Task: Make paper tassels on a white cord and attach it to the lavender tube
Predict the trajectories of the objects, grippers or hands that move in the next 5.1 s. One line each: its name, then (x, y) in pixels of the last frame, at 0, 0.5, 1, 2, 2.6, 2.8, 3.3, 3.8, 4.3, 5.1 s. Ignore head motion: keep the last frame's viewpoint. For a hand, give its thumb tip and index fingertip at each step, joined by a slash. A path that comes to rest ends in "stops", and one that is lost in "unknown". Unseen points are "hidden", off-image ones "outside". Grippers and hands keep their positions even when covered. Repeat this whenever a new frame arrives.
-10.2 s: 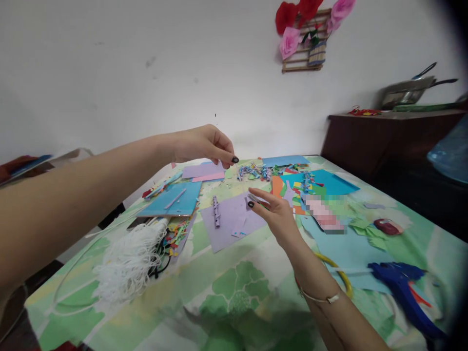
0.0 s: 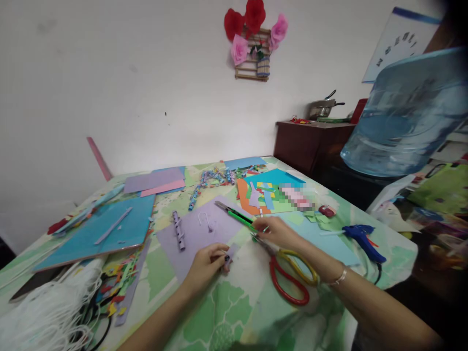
small lavender paper piece: (231, 253) (225, 253) (214, 244) (222, 241) (217, 243) (217, 242) (215, 237) stops
left hand: (230, 257)/(230, 251) (226, 255)/(224, 250) (215, 245)/(210, 239) (218, 254)/(224, 245) (215, 247)/(217, 240) (217, 247)/(218, 242) (219, 247)/(215, 247) stops
right hand: (259, 236)/(253, 229) (278, 211)/(279, 207) (224, 234)/(222, 225) (226, 236)/(229, 227) (221, 246)/(220, 245) (220, 245)/(221, 244) (220, 246)/(221, 244) (220, 246)/(223, 245) (219, 248)/(226, 245) (218, 247)/(227, 245)

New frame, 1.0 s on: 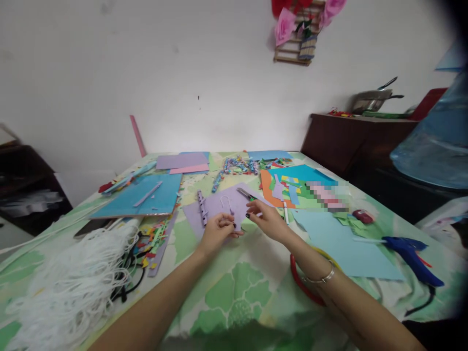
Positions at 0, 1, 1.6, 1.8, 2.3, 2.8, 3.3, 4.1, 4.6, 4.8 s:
small lavender paper piece: (238, 226) (247, 224) (243, 225) (244, 224) (242, 219) (244, 218) (243, 219) stops
left hand: (239, 227)/(234, 221) (242, 236)/(249, 228) (241, 228)/(243, 222) (243, 229)/(245, 224) (244, 229)/(240, 228) (243, 227)/(241, 226) (245, 228)/(240, 228) (246, 229)/(239, 229) (244, 227)/(238, 227) (242, 223)/(238, 220)
right hand: (247, 219)/(246, 210) (252, 220)/(255, 212) (247, 229)/(246, 227) (247, 227)/(247, 226) (246, 228)/(247, 227) (246, 228)/(248, 227) (246, 229)/(252, 229) (245, 229)/(252, 229) (245, 227)/(249, 225) (245, 228)/(249, 224)

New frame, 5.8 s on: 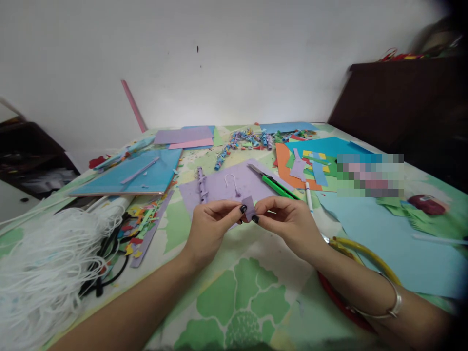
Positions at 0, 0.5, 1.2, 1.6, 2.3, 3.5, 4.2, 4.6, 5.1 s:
red and yellow handled scissors: (334, 248) (334, 248) (334, 248) (334, 248) (334, 248) (334, 248) (339, 262) (352, 237) (277, 224)
small lavender paper piece: (247, 208) (250, 209) (253, 207) (253, 207) (251, 207) (240, 210) (234, 194) (231, 190) (229, 188)
left hand: (246, 208)/(249, 210) (249, 211)/(252, 210) (253, 218)/(252, 214) (254, 217)/(251, 216) (258, 220)/(249, 216) (254, 220)/(243, 216) (242, 204)/(237, 203) (237, 198)/(235, 200) (232, 190)/(229, 190)
right hand: (255, 219)/(257, 216) (257, 220)/(258, 218) (258, 221)/(265, 218) (256, 220)/(266, 220) (257, 217)/(271, 212) (277, 219)/(269, 212) (357, 289)/(332, 249) (329, 254)/(316, 224) (263, 242)/(272, 228)

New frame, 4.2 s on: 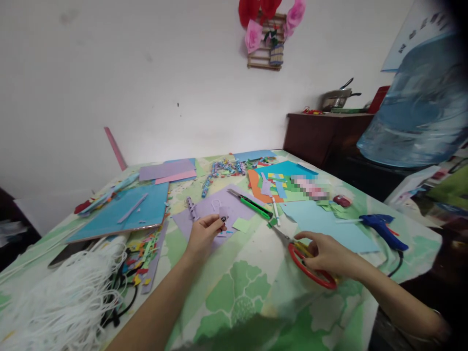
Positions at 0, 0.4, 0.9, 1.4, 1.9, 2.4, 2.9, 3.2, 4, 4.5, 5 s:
red and yellow handled scissors: (295, 247) (289, 225) (251, 226) (252, 222) (247, 228) (249, 229) (249, 229) (247, 229) (248, 231) (250, 231) (250, 226)
left hand: (230, 219)/(226, 220) (226, 216)/(224, 218) (222, 211)/(219, 211) (221, 212)/(214, 216) (224, 213)/(221, 217) (227, 212)/(229, 222) (228, 215)/(230, 219) (227, 215)/(230, 219) (226, 216)/(230, 219) (226, 216)/(229, 219) (225, 214)/(226, 220)
right hand: (308, 262)/(294, 241) (283, 239)/(278, 224) (246, 242)/(251, 233) (256, 239)/(254, 231) (257, 242)/(255, 238) (254, 251)/(254, 238) (253, 251)/(253, 240) (251, 251)/(253, 240) (252, 252)/(255, 241) (252, 251)/(253, 243) (249, 242)/(251, 235)

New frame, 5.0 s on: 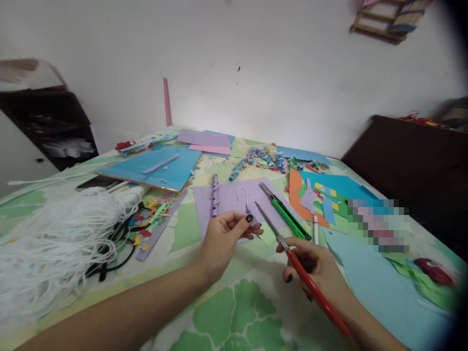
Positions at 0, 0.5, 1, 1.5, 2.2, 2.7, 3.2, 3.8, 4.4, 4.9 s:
red and yellow handled scissors: (290, 253) (298, 248) (289, 254) (287, 258) (285, 262) (284, 263) (285, 264) (284, 264) (289, 259) (284, 260)
small lavender paper piece: (252, 220) (256, 229) (255, 235) (259, 227) (261, 233) (261, 232) (258, 232) (253, 229) (253, 221) (254, 222)
left hand: (256, 216)/(253, 223) (265, 226)/(252, 224) (261, 237)/(253, 234) (265, 227)/(256, 225) (266, 234)/(264, 234) (266, 234)/(263, 234) (262, 235)/(261, 235) (258, 233)/(255, 232) (257, 226)/(254, 224) (260, 226)/(254, 218)
right hand: (275, 270)/(278, 257) (282, 259)/(284, 244) (276, 267)/(280, 255) (269, 277)/(277, 249) (267, 277)/(276, 246) (266, 279)/(277, 247) (268, 278)/(278, 246) (269, 278)/(278, 250) (273, 270)/(282, 245) (267, 274)/(276, 246)

